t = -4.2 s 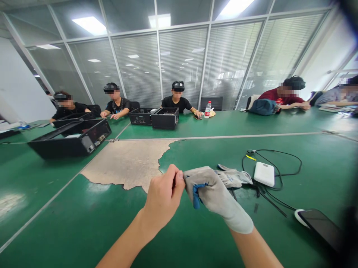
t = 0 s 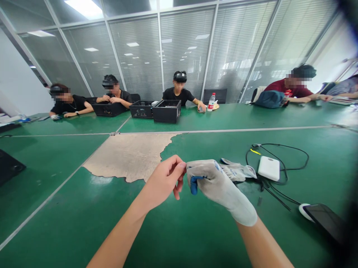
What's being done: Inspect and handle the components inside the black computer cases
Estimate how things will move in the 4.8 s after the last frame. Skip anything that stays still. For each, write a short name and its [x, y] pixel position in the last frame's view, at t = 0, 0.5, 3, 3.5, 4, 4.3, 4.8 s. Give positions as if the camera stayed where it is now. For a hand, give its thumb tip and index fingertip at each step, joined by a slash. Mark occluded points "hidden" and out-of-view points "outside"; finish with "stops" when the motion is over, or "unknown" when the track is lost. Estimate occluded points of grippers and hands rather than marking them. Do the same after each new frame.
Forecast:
black computer case with red graphics card: hidden hidden [155, 168] [175, 197] stops
right hand: [200, 182]/[194, 192] [201, 183]/[190, 194] [170, 183]/[166, 151] [160, 174]/[158, 170] [163, 179]/[157, 170] [173, 156]/[166, 154] [184, 162]/[175, 156]

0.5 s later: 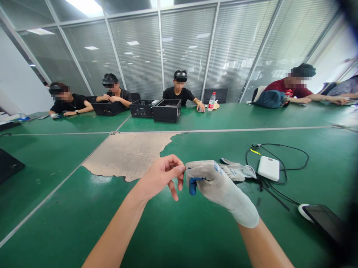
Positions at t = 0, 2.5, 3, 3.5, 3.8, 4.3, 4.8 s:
black computer case with red graphics card: hidden [154, 168] [174, 197] stops
right hand: [200, 183]/[189, 194] [169, 183]/[165, 151] [159, 174]/[157, 170] [162, 178]/[156, 170] [173, 156]/[165, 153] [184, 162]/[175, 156] [167, 159]/[166, 151]

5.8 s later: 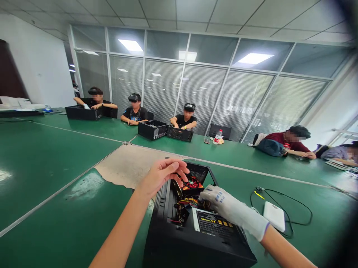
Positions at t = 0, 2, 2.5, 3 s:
black computer case with teal fan: [180, 134] [177, 148] [193, 193] [197, 196]
right hand: [215, 203]/[199, 200] [179, 152]/[183, 151] [194, 197]/[195, 202] [191, 202]/[196, 205]

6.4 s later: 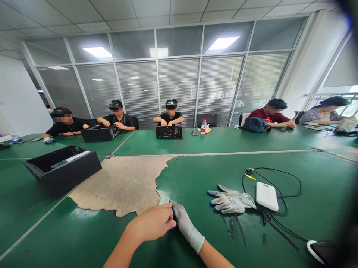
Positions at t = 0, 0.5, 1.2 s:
black computer case with perforated panel: [169, 132] [169, 132] [144, 177]
left hand: [174, 223]/[172, 229] [167, 214]/[169, 215] [159, 220]/[159, 224]
right hand: [167, 201]/[167, 209] [166, 203]/[167, 208] [156, 189]/[157, 177]

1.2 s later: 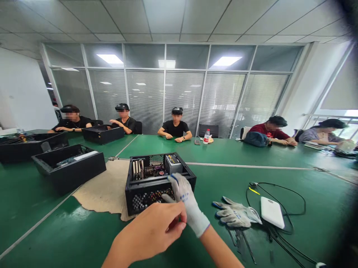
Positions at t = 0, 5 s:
left hand: [179, 225]/[180, 229] [149, 188]/[150, 183]
right hand: [166, 196]/[166, 183] [165, 198]/[161, 195]

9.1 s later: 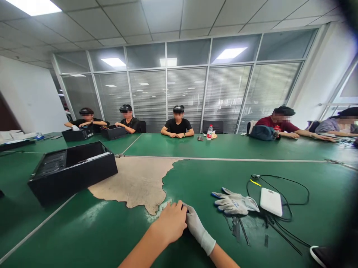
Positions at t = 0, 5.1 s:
right hand: [180, 211]/[178, 209] [167, 161]/[170, 158]

